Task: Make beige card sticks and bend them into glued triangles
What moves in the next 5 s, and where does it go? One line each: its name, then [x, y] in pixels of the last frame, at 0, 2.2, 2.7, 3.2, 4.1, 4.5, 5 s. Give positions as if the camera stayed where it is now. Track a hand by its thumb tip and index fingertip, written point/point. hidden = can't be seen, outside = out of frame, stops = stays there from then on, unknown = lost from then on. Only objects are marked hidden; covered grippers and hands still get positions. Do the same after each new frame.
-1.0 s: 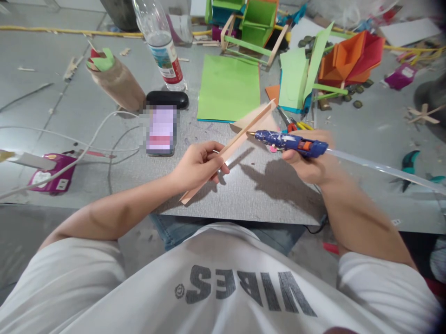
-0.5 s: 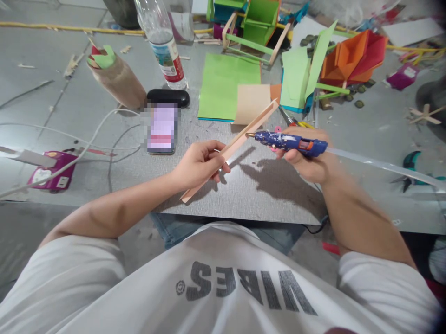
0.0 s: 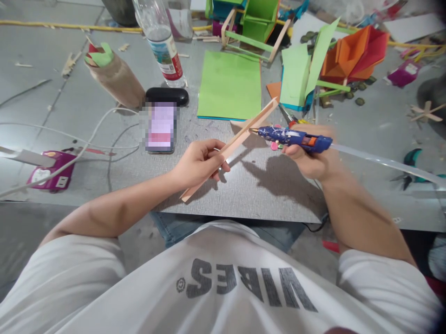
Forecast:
folded beige card stick: [229, 149] [226, 152] [226, 150] [224, 144] [241, 158] [228, 181] [224, 192]
blue hot glue gun: [294, 139] hidden hidden [322, 101] [310, 113] [281, 132] [273, 138]
left hand: [226, 163]/[231, 155] [228, 163]/[229, 157] [226, 162]/[228, 155] [224, 153]/[224, 136] [235, 169]/[237, 163] [249, 173]/[240, 177] [249, 177]/[239, 182]

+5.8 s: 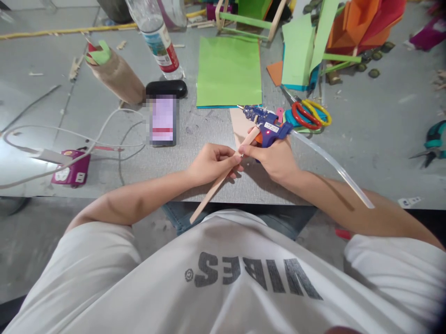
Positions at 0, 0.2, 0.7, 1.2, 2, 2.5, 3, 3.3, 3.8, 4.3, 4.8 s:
folded beige card stick: [226, 173] [228, 171] [230, 162] [243, 138] [237, 110] stops
blue hot glue gun: [268, 125] [279, 115] [285, 106] [320, 86] [281, 112] [278, 113] [278, 113] [278, 113] [272, 121] [266, 128] [263, 133]
left hand: [249, 157]/[241, 163] [247, 162]/[239, 167] [247, 154]/[241, 159] [239, 163]/[239, 154] [219, 133]/[222, 142] [222, 137]/[224, 143] stops
right hand: [237, 146]/[251, 146] [244, 137]/[255, 126] [248, 119]/[263, 119] [276, 101]/[292, 99] [271, 117]/[264, 132] [269, 119]/[270, 139] [269, 113]/[271, 137] [267, 113]/[274, 137] [258, 125]/[268, 142] [249, 133]/[268, 149] [247, 138]/[268, 154]

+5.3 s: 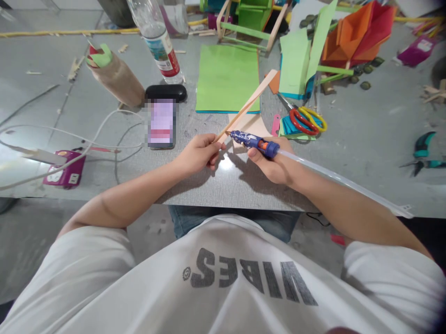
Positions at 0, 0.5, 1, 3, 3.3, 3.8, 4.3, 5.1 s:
folded beige card stick: [236, 119] [236, 118] [236, 117] [240, 113] [252, 114] [248, 147] [234, 166] [249, 147]
blue hot glue gun: [254, 142] [258, 141] [262, 138] [302, 96] [331, 89] [317, 99] [269, 125] [311, 102]
left hand: [223, 145]/[224, 149] [223, 145]/[223, 149] [223, 145]/[223, 149] [226, 143]/[223, 149] [229, 144]/[226, 156] [241, 158]/[238, 169] [250, 162]/[242, 172] [246, 169]/[240, 167]
right hand: [243, 148]/[260, 161] [243, 147]/[264, 159] [246, 144]/[264, 158] [293, 95]/[281, 117] [315, 79]/[298, 105] [273, 105]/[281, 118] [232, 142]/[248, 148] [268, 111]/[287, 112]

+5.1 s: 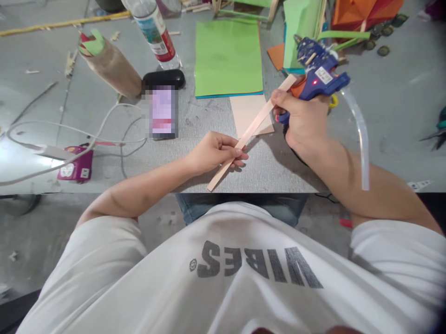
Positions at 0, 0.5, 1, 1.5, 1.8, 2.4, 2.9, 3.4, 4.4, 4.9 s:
folded beige card stick: [252, 130] [278, 102] [268, 100] [274, 100] [265, 142] [263, 159] [262, 158] [258, 158] [263, 158] [264, 157]
blue hot glue gun: [320, 72] [373, 49] [345, 59] [388, 40] [406, 0] [339, 49] [326, 137] [282, 131] [300, 128] [324, 126]
left hand: [250, 153]/[245, 152] [240, 152]/[240, 129] [232, 130]/[229, 125] [230, 131]/[230, 121] [234, 153]/[240, 148] [240, 159]/[243, 161] [240, 165]/[248, 163] stops
right hand: [272, 88]/[292, 87] [316, 49]/[336, 62] [326, 48]/[312, 76] [376, 27]/[354, 52] [340, 52]/[378, 19] [327, 55]/[298, 77] [290, 154]/[295, 138] [261, 147]/[265, 139] [282, 146]/[286, 146] [301, 141]/[304, 145]

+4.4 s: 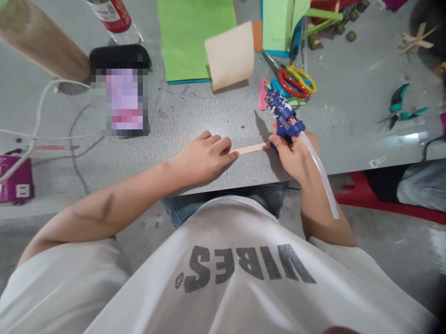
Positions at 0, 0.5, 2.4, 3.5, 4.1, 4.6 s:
folded beige card stick: [249, 149] [250, 148] [219, 124] [233, 101] [245, 93] [245, 95]
blue hot glue gun: [284, 115] [306, 112] [260, 98] hidden [274, 89] [272, 92]
left hand: [229, 157]/[233, 155] [228, 158]/[233, 156] [188, 113]/[186, 114] [227, 148]/[213, 158] [228, 150]/[232, 151] [228, 147]/[222, 154]
right hand: [268, 136]/[271, 135] [286, 129]/[287, 133] [248, 129]/[257, 112] unknown

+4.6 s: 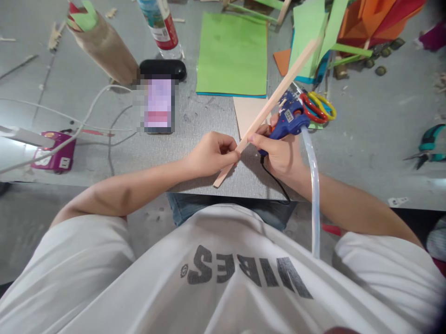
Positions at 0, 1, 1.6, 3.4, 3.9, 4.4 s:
folded beige card stick: [264, 114] [254, 130] [252, 127] [230, 120] stops
blue hot glue gun: [289, 115] [289, 117] [285, 118] hidden [289, 107] [297, 100]
left hand: [240, 157]/[233, 163] [249, 141]/[242, 155] [250, 136]/[233, 151] [226, 127]/[218, 132] stops
right hand: [245, 132]/[267, 128] [243, 135]/[264, 129] [252, 127]/[251, 133] unknown

